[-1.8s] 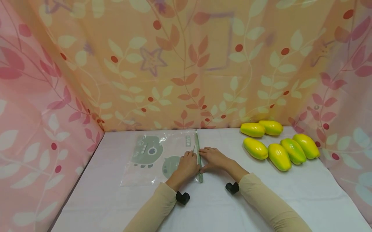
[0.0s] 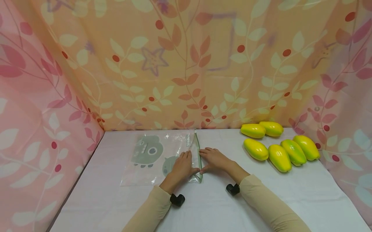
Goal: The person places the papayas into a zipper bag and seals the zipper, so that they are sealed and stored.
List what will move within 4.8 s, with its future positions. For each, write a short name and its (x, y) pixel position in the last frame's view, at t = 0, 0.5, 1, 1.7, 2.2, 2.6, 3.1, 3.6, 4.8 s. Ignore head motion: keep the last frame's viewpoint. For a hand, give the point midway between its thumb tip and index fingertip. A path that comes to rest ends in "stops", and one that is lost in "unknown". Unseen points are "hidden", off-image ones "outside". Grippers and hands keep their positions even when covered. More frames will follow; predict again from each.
yellow-green papaya: (256, 150) (256, 150) (256, 150) (256, 150) (256, 150) (256, 150) (254, 150) (254, 149) (246, 149)
right hand: (199, 164) (199, 164) (211, 154) (237, 144) (249, 144) (252, 146) (254, 149) (254, 149) (246, 148)

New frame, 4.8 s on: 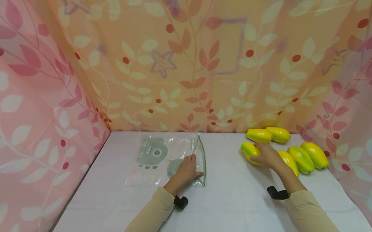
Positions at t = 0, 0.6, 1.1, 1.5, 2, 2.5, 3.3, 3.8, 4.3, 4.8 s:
yellow-green papaya: (252, 153) (244, 152) (237, 151) (228, 150) (215, 153) (208, 151) (203, 149) stops
right hand: (252, 153) (245, 151) (236, 150) (227, 149) (214, 152) (207, 151) (201, 149) stops

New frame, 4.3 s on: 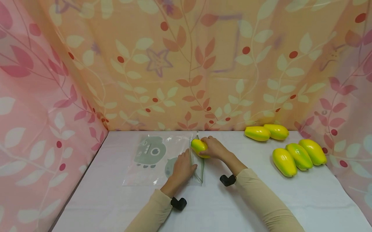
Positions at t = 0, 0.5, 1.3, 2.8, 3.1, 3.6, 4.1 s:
yellow-green papaya: (201, 148) (200, 148) (203, 150) (195, 144) (193, 143) stops
right hand: (199, 148) (199, 148) (203, 149) (199, 147) (197, 147) (204, 148) (228, 146)

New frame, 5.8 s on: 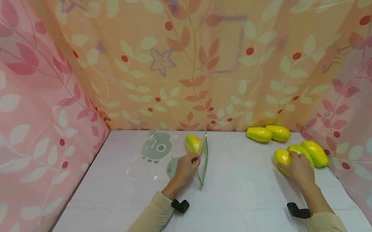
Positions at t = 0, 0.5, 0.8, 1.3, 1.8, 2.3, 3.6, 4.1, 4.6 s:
yellow-green papaya: (285, 162) (284, 161) (284, 161) (280, 160) (269, 160) (257, 158) (228, 152) (220, 151) (215, 151)
right hand: (286, 161) (286, 162) (286, 163) (283, 161) (271, 158) (257, 154) (228, 149) (219, 149) (214, 149)

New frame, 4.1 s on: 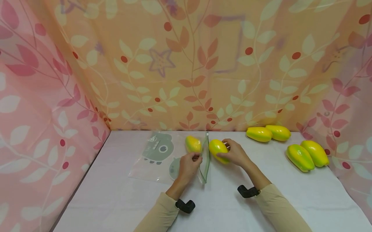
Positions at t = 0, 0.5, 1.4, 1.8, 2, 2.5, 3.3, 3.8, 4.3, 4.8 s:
yellow-green papaya: (220, 151) (215, 151) (204, 153) (203, 153) (203, 151) (199, 147) (194, 146) stops
right hand: (219, 149) (214, 149) (204, 151) (206, 155) (206, 153) (204, 150) (201, 150) (209, 150) (218, 149) (229, 146)

